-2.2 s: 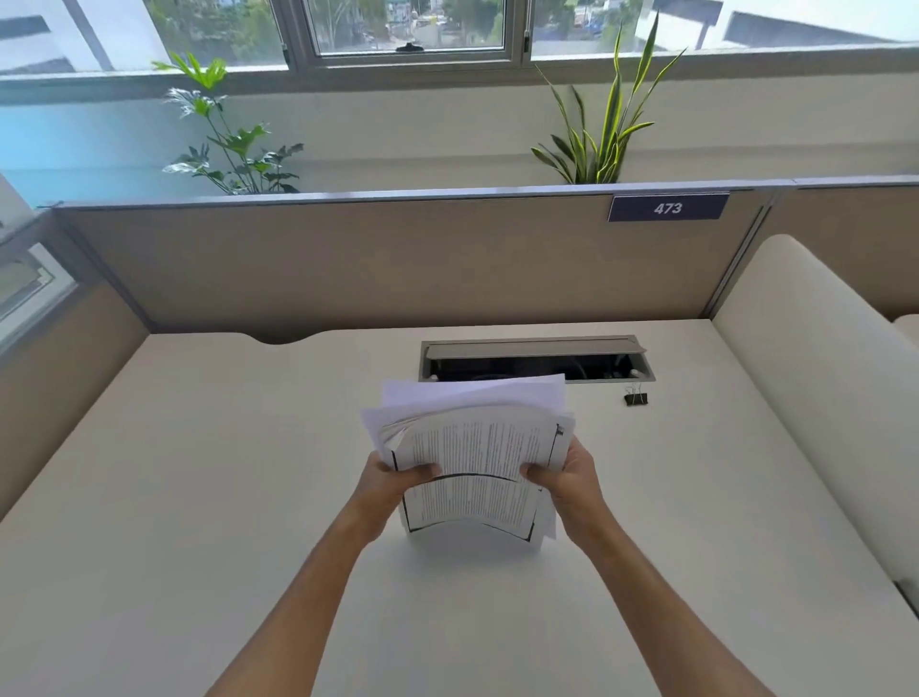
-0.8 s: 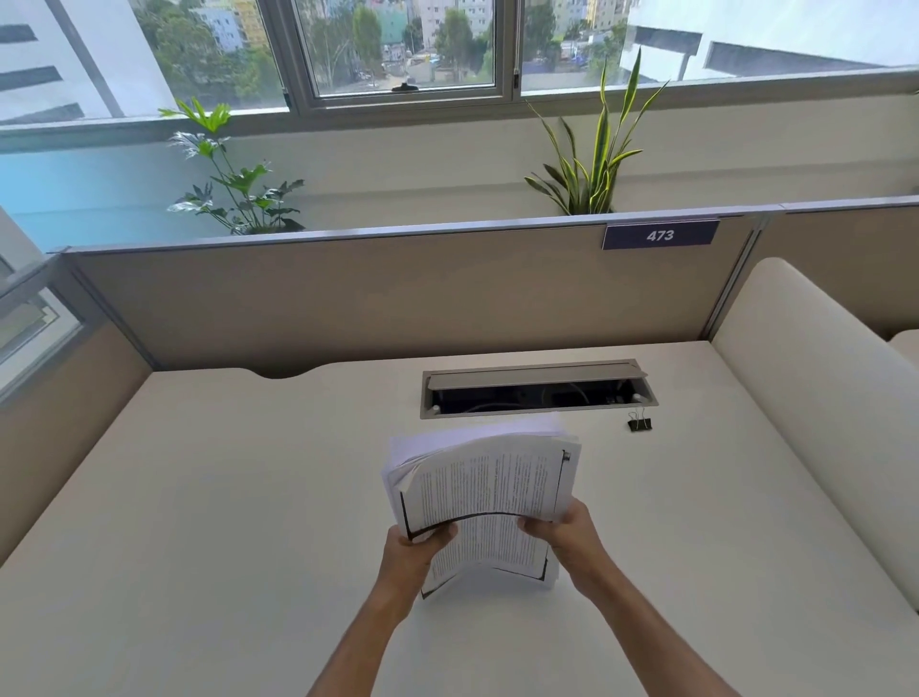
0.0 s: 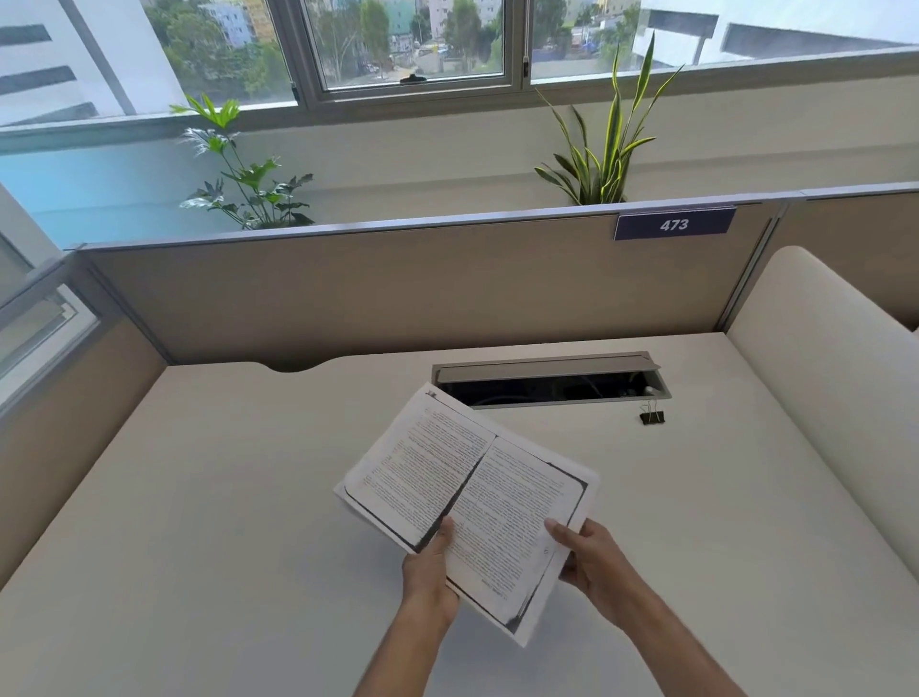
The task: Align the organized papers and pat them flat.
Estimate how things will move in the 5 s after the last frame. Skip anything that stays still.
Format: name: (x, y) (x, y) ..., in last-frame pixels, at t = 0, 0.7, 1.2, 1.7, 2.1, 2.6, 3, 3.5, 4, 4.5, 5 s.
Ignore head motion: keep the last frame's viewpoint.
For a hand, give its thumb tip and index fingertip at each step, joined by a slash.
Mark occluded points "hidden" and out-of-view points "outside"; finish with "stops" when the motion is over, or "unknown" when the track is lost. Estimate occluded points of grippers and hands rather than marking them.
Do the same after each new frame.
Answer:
stack of printed papers: (471, 503) (477, 504) (477, 458) (480, 492) (480, 482) (479, 496) (485, 528) (487, 590) (479, 504) (477, 492) (477, 496)
left hand: (462, 526)/(463, 523) (372, 480)/(386, 479) (407, 460)/(408, 455) (413, 504)/(412, 489) (418, 498)/(413, 482) (416, 508)/(410, 488) (413, 517)/(417, 503) (413, 584)/(421, 559) (406, 510)/(411, 498) (408, 502)/(408, 486) (409, 492)/(413, 486)
right hand: (543, 527)/(532, 516) (548, 488)/(538, 475) (546, 466)/(543, 451) (547, 497)/(544, 477) (545, 494)/(542, 476) (546, 492)/(540, 482) (550, 514)/(543, 497) (554, 574)/(546, 543) (554, 505)/(546, 490) (551, 500)/(547, 481) (550, 488)/(542, 475)

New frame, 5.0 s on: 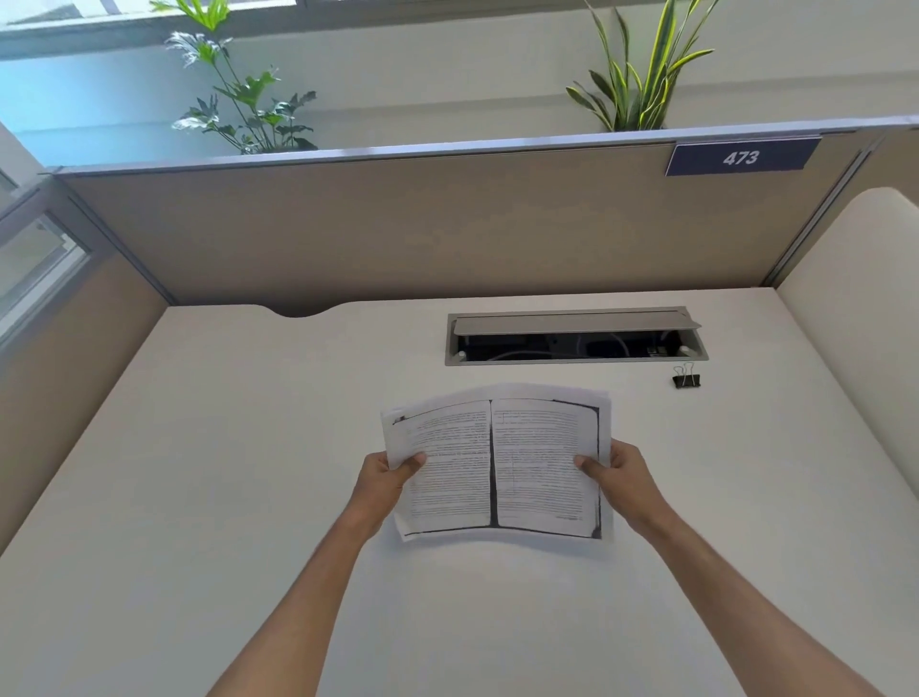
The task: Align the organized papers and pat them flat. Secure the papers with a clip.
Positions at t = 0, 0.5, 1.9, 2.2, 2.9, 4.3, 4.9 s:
stack of printed papers: (497, 463) (518, 491) (619, 463) (636, 449) (639, 448) (563, 438) (514, 431)
black binder clip: (686, 379) (686, 379) (686, 379) (686, 379) (691, 380) (585, 339) (541, 296)
left hand: (424, 456)/(428, 449) (444, 475)/(446, 467) (555, 437)/(552, 430) (577, 421)/(574, 416) (582, 423)/(577, 418) (499, 427)/(494, 419) (433, 438)/(437, 428)
right hand: (576, 457)/(568, 443) (596, 490)/(584, 471) (744, 393)/(738, 390) (717, 367)/(717, 363) (693, 373)/(700, 366) (610, 344)/(600, 332) (564, 312)/(571, 321)

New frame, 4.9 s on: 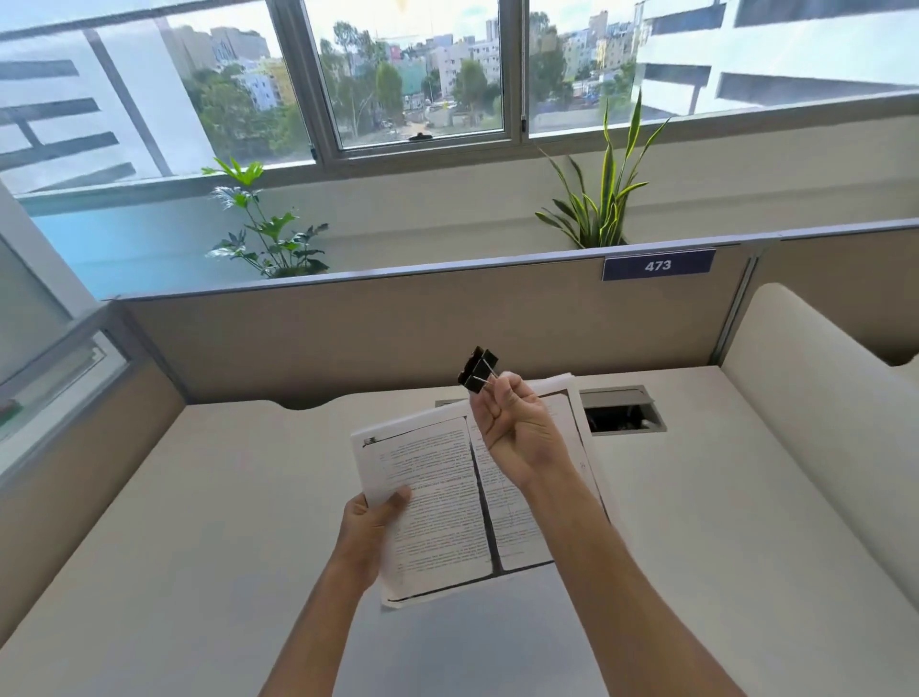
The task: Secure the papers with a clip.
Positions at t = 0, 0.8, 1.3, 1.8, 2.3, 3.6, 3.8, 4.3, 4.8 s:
black binder clip: (478, 369) (458, 341) (415, 368) (409, 402) (404, 406) (400, 428) (400, 424) (375, 422) (376, 420)
left hand: (411, 496)/(415, 490) (406, 482)/(410, 471) (414, 482)/(415, 473) (412, 483)/(415, 468) (410, 482)/(413, 469) (416, 485)/(421, 475) (415, 485)/(420, 474) (400, 485)/(404, 474) (400, 482)/(403, 472)
right hand: (494, 380)/(498, 385) (469, 359)/(476, 365) (435, 359)/(437, 351) (438, 372)/(416, 386) (435, 377)/(413, 391) (400, 417)/(383, 399) (403, 409)/(394, 374) (593, 392)/(585, 405) (565, 466)/(551, 468)

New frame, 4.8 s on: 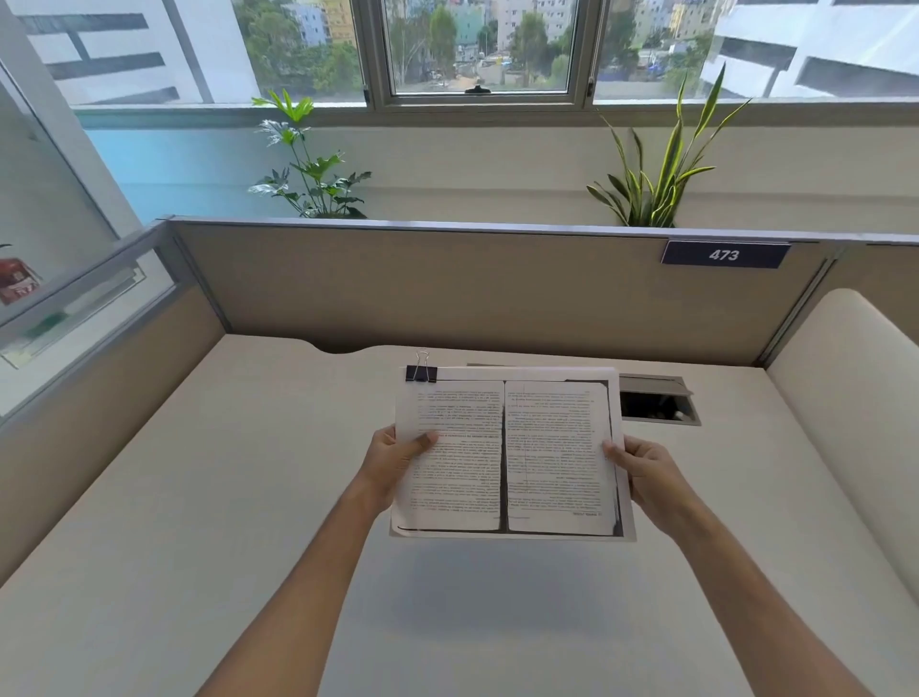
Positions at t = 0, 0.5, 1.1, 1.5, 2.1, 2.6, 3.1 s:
stack of printed papers: (508, 453) (472, 472) (422, 448) (395, 425) (383, 421) (386, 425) (387, 428)
black binder clip: (421, 374) (394, 407) (364, 381) (346, 368) (343, 366) (346, 373) (348, 378)
left hand: (439, 437)/(440, 428) (403, 462)/(405, 451) (356, 427)/(355, 419) (335, 408)/(337, 401) (331, 402)/(332, 395) (335, 410)/(333, 404) (334, 412)/(330, 404)
right hand: (604, 445)/(588, 446) (558, 457)/(545, 462) (496, 447)/(492, 446) (459, 426)/(459, 424) (441, 423)/(444, 421) (445, 425)/(455, 424) (445, 422)/(458, 429)

